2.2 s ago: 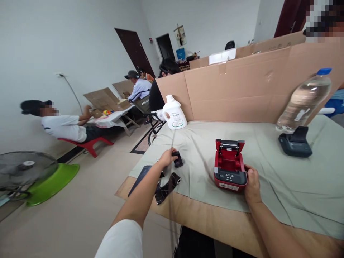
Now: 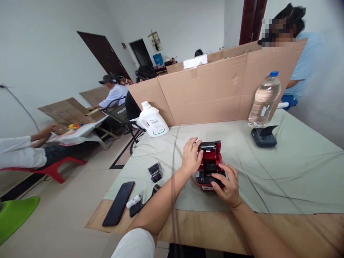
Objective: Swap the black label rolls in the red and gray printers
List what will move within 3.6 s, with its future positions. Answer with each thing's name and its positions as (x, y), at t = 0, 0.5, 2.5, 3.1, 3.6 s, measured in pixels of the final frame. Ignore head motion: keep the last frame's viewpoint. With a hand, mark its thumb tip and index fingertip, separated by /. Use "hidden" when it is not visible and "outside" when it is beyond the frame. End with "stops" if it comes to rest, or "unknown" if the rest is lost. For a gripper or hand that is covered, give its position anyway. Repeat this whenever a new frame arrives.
red label printer with dark lid: (209, 174) (209, 171) (208, 169) (163, 140) (163, 140)
left hand: (201, 151)/(203, 143) (202, 175)/(204, 165) (192, 172)/(191, 162) (154, 138)/(158, 141) (150, 142)/(153, 142)
right hand: (213, 182)/(212, 175) (211, 182)/(213, 174) (222, 170)/(218, 165) (210, 178)/(209, 174) (210, 178)/(209, 175)

